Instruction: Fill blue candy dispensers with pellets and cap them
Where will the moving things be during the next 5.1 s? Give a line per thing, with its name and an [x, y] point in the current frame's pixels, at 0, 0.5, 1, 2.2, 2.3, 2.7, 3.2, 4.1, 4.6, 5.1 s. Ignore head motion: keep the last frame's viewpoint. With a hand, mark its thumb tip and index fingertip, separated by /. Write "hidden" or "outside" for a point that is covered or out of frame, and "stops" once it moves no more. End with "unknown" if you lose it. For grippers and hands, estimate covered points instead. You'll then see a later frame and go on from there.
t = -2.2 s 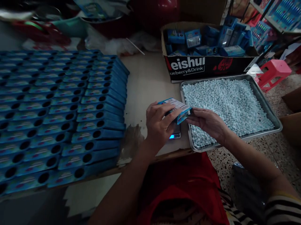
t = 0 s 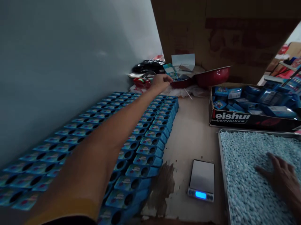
small digital scale: [202, 180] [202, 180] [202, 180] [212, 179] [211, 177] [200, 133] [202, 106] stops
metal tray of pellets: [261, 178] [261, 178] [261, 178] [261, 178] [261, 178] [261, 178] [261, 178] [264, 154] [259, 151] [258, 152]
left hand: [174, 83]/[173, 82] [202, 203]/[211, 207] [177, 164]/[172, 149] [209, 201]/[219, 168] [208, 197]/[218, 163] [199, 143]/[202, 122] [200, 117]/[201, 104] [204, 141]/[206, 140] [212, 193]/[218, 203] [232, 210]/[238, 216]
right hand: [261, 165]/[269, 155] [263, 163]/[264, 161] [233, 202]/[224, 187] [242, 197]/[242, 183] [241, 197]/[241, 183] [234, 200]/[228, 190] [230, 203]/[222, 193] [219, 164]/[221, 169] [219, 173]/[222, 171] unknown

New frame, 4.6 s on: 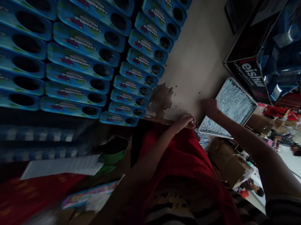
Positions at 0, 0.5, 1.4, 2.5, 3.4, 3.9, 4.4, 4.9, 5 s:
metal tray of pellets: [229, 108] [229, 109] [230, 111] [230, 111] [229, 118] [234, 121] [238, 121] stops
black cardboard box of blue packs: [268, 53] [268, 53] [268, 53] [268, 53] [268, 53] [268, 53] [268, 53] [252, 52] [254, 52]
left hand: [194, 117]/[194, 122] [198, 124]/[198, 125] [192, 123]/[192, 124] [209, 124]/[211, 124] [227, 88]/[225, 87] [228, 88]/[224, 87] [243, 89]/[241, 85] [258, 70]/[257, 68] [262, 67]/[260, 64]

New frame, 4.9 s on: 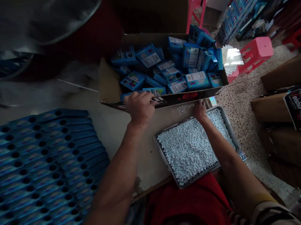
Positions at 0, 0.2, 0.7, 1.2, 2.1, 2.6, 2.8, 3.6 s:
handful of loose pellets: [182, 110] [182, 110] [182, 110] [182, 110] [181, 109] [178, 109] [177, 110] [176, 114]
left hand: [155, 100]/[154, 100] [153, 97]/[152, 96] [154, 94]/[153, 91] [157, 99]/[158, 98] [181, 111]/[183, 106] [179, 113]/[180, 108] [178, 114]/[178, 109] [176, 114]/[179, 114]
right hand: [196, 108]/[194, 103] [189, 108]/[187, 105] unknown

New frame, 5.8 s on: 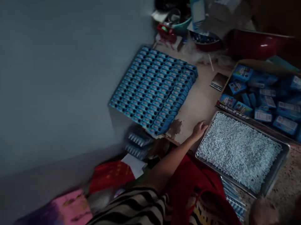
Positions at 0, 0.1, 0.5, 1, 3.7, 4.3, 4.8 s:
metal bowl of blue caps: [206, 40] [206, 40] [206, 40] [206, 40] [150, 66] [155, 67] [155, 67]
handful of blue caps: hidden hidden hidden hidden hidden [154, 68] [143, 62]
left hand: [207, 127]/[207, 123] [199, 132]/[200, 128] [175, 148]/[180, 144] [164, 77]/[165, 75] [134, 67]/[133, 59] [148, 59]/[151, 59] [146, 54]/[150, 51]

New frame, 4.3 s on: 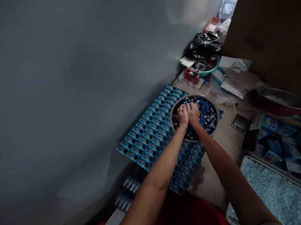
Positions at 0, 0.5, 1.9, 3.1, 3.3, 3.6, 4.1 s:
handful of blue caps: [187, 112] [186, 113] [192, 110] [161, 190] [162, 191] [172, 186] [170, 183]
left hand: [183, 105]/[186, 105] [186, 103]/[189, 100] [186, 105]/[195, 107] [166, 175]/[164, 186] [168, 176]/[166, 187] [177, 170]/[176, 182] [176, 169]/[174, 177]
right hand: [187, 104]/[185, 106] [181, 110]/[178, 110] [205, 155]/[206, 151] [188, 189]/[189, 183] [179, 185]/[180, 179] [173, 182]/[175, 176] [191, 188]/[192, 187]

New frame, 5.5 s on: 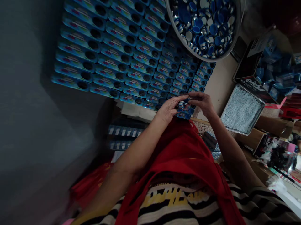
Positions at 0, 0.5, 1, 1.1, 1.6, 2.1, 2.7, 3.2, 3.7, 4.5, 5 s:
handful of blue caps: [182, 104] [182, 99] [178, 100] [178, 99] [180, 101] [182, 103] [183, 100] [183, 100] [190, 105] [191, 105] [197, 107]
blue cap: [190, 98] [199, 96] [196, 103] [198, 104] [197, 103] hidden hidden hidden hidden hidden hidden
blue cap: hidden hidden hidden hidden hidden [188, 96] [198, 97] [198, 94] hidden hidden hidden
blue cap: hidden hidden hidden hidden hidden hidden hidden hidden [197, 96] [198, 85] [207, 88]
left hand: [188, 96]/[189, 95] [185, 90]/[188, 89] [181, 91]/[183, 89] [180, 91]/[182, 89] [183, 92]/[184, 91] [188, 94]/[187, 93] [187, 90]/[187, 89] [189, 90]/[188, 89] [196, 96]/[194, 95] [198, 99]/[197, 98] [203, 100]/[203, 101]
right hand: [188, 103]/[189, 95] [199, 97]/[197, 96] [196, 104]/[195, 104] [198, 103]/[195, 103] [195, 105]/[196, 103] [191, 97]/[189, 96] [198, 99]/[197, 99] [197, 98]/[198, 95] [199, 97]/[197, 94] [196, 89]/[195, 88] [206, 87]/[203, 85]

